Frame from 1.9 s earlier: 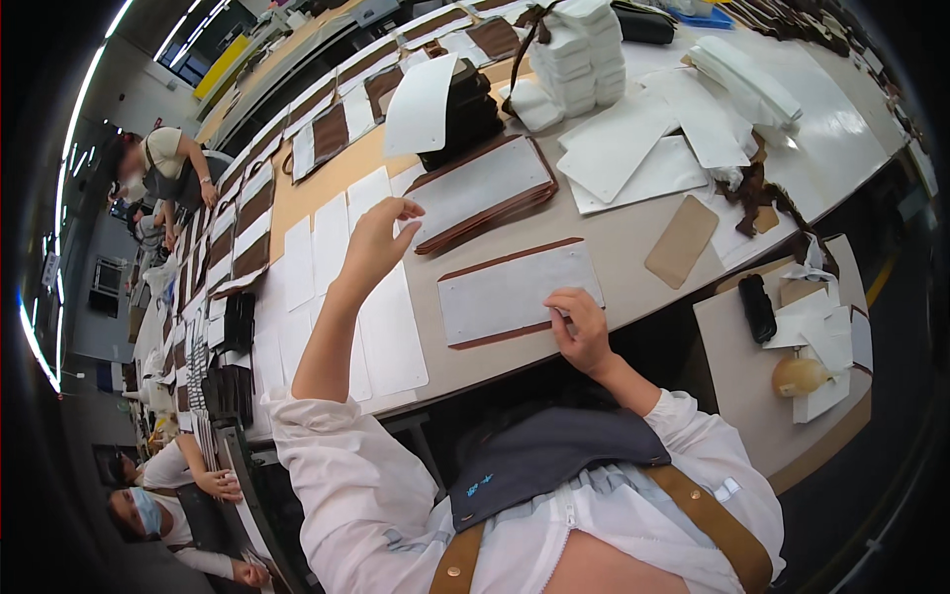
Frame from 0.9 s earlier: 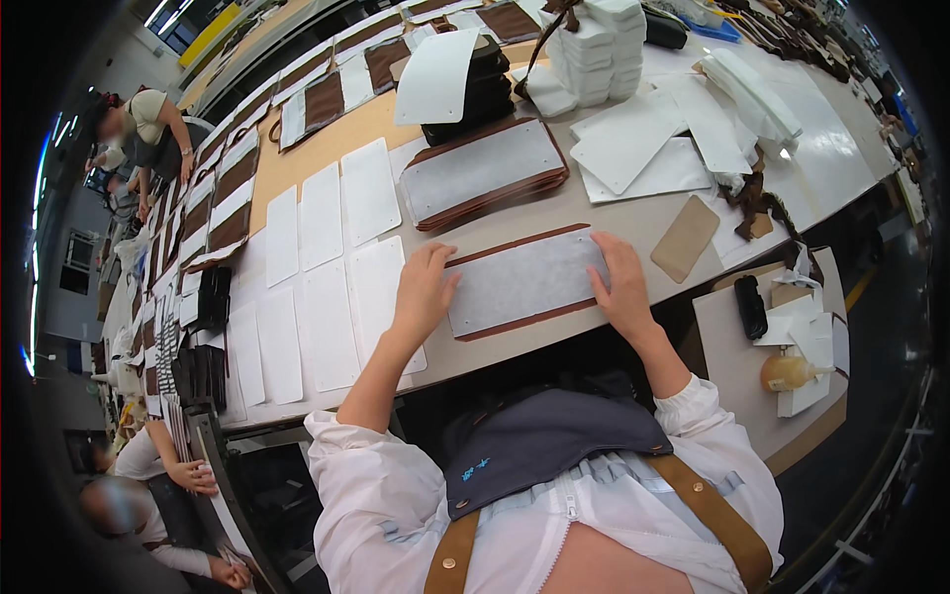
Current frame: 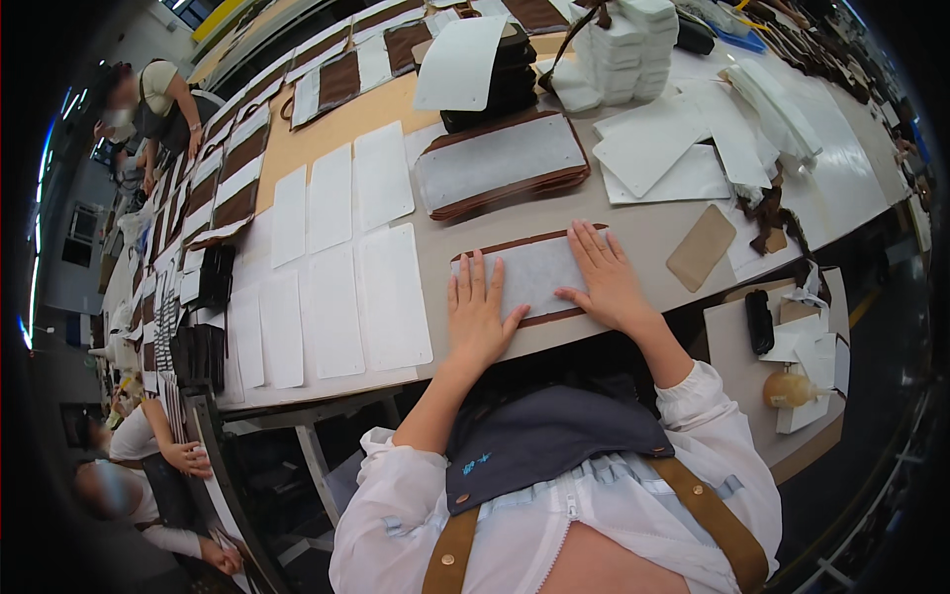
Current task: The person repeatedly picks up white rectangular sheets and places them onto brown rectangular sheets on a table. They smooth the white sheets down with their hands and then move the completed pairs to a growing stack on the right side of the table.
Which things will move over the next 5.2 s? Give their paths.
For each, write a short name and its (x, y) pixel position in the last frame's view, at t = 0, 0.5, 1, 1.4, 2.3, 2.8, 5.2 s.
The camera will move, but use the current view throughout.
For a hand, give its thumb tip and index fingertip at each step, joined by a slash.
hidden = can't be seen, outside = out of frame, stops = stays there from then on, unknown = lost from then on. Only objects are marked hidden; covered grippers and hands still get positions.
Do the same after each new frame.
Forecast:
white rectangular sheet: (382, 175) (382, 175) (382, 175) (382, 175) (320, 146) (391, 211) (534, 279)
left hand: (525, 307)/(493, 259) (510, 294)/(466, 254) (408, 306)/(401, 262) (382, 255)/(361, 226) (306, 156)/(294, 155) (308, 211)/(317, 198) (460, 291)/(456, 303)
right hand: (556, 292)/(575, 231) (571, 276)/(605, 221) (621, 272)/(616, 243) (619, 270)/(615, 242) (621, 271)/(620, 248) (513, 221)/(517, 178) (606, 267)/(607, 238)

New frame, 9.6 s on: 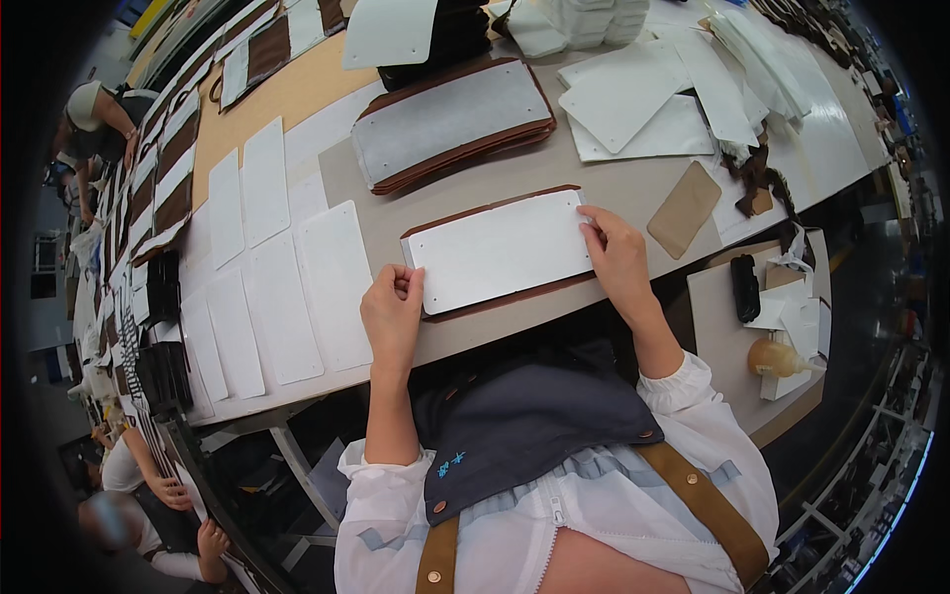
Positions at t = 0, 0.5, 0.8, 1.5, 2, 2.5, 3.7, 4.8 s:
left hand: (419, 271)/(411, 281) (420, 270)/(410, 281) (420, 270)/(410, 281) (422, 272)/(407, 274) (431, 303)/(414, 287) (419, 309)/(417, 293) (414, 322)/(412, 300) (432, 301)/(419, 271)
right hand: (587, 228)/(584, 212) (584, 231)/(581, 211) (586, 238)/(579, 210) (589, 238)/(577, 210) (590, 240)/(576, 214) (546, 269)/(536, 241) (481, 359)/(466, 275) (486, 272)/(468, 231)

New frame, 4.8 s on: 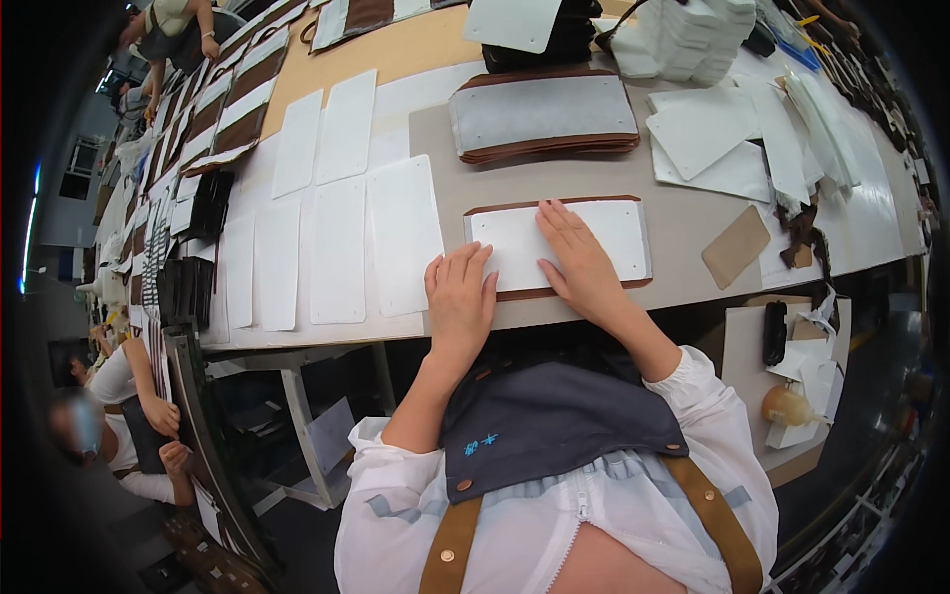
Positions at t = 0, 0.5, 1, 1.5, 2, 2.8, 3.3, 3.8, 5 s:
brown leather panel with grey backing: (558, 247) (558, 247) (558, 247) (558, 247) (558, 247) (566, 242) (591, 291) (593, 299) (724, 235)
white rectangular sheet: (558, 247) (558, 247) (558, 247) (558, 247) (558, 247) (567, 244) hidden hidden (724, 235)
left hand: (491, 276)/(487, 244) (523, 260)/(514, 217) (521, 265)/(506, 220) (548, 265)/(541, 219) (494, 261)/(468, 223) (488, 252)/(489, 241) (491, 308)/(492, 309) (487, 322)/(491, 328) (532, 277)/(529, 247)
right hand: (548, 261)/(541, 218) (534, 267)/(535, 218) (563, 264)/(616, 205) (553, 270)/(564, 217) (688, 242)/(680, 215) (645, 249)/(651, 219) (683, 298)/(699, 287) (685, 311)/(705, 301) (797, 250)/(793, 240)

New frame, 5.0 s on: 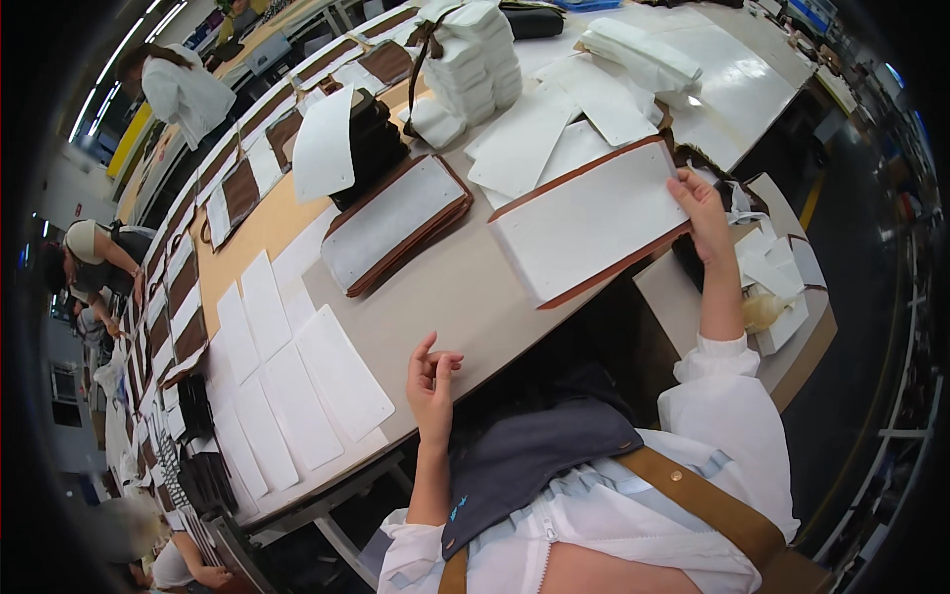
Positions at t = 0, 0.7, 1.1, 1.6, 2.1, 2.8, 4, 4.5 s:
brown leather panel with grey backing: (591, 221) (615, 213) stops
white rectangular sheet: (591, 221) (614, 213) stops
brown leather panel with grey backing: (393, 221) (393, 221) (389, 220) (387, 221) (399, 271) (454, 323) stops
white rectangular sheet: (266, 304) (266, 304) (266, 304) (266, 304) (266, 304) (266, 304) (274, 277) (467, 314)
left hand: (444, 356)/(434, 333) (454, 369)/(456, 380) (451, 368)/(452, 358) (456, 366)/(458, 357) (443, 378)/(442, 367) (468, 369)/(424, 339) (261, 322)/(252, 322) (379, 358)/(357, 335)
right hand: (666, 183)/(660, 177) (473, 226)/(469, 211) (437, 226)/(435, 221) (442, 221)/(438, 221) (457, 275)/(447, 271) (486, 333)/(466, 281) (467, 293)/(445, 286) (510, 296)/(491, 271)

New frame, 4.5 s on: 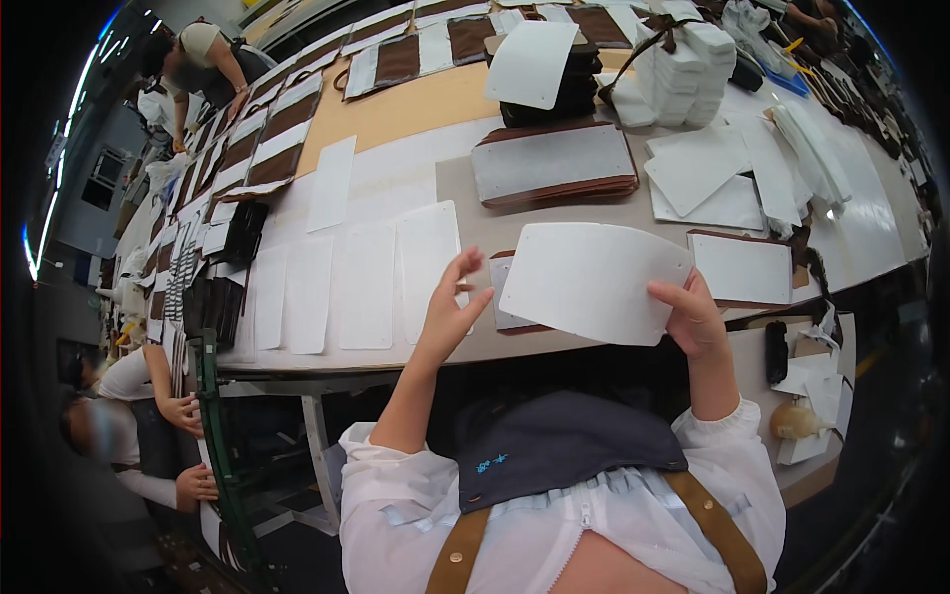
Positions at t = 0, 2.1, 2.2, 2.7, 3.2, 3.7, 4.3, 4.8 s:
white rectangular sheet: (597, 282) (577, 293) stops
left hand: (484, 278)/(474, 245) (503, 298)/(501, 281) stops
right hand: (651, 287)/(638, 256) (642, 268)/(647, 244) (642, 267)/(647, 243) (643, 267)/(648, 244) (640, 273)/(644, 247) stops

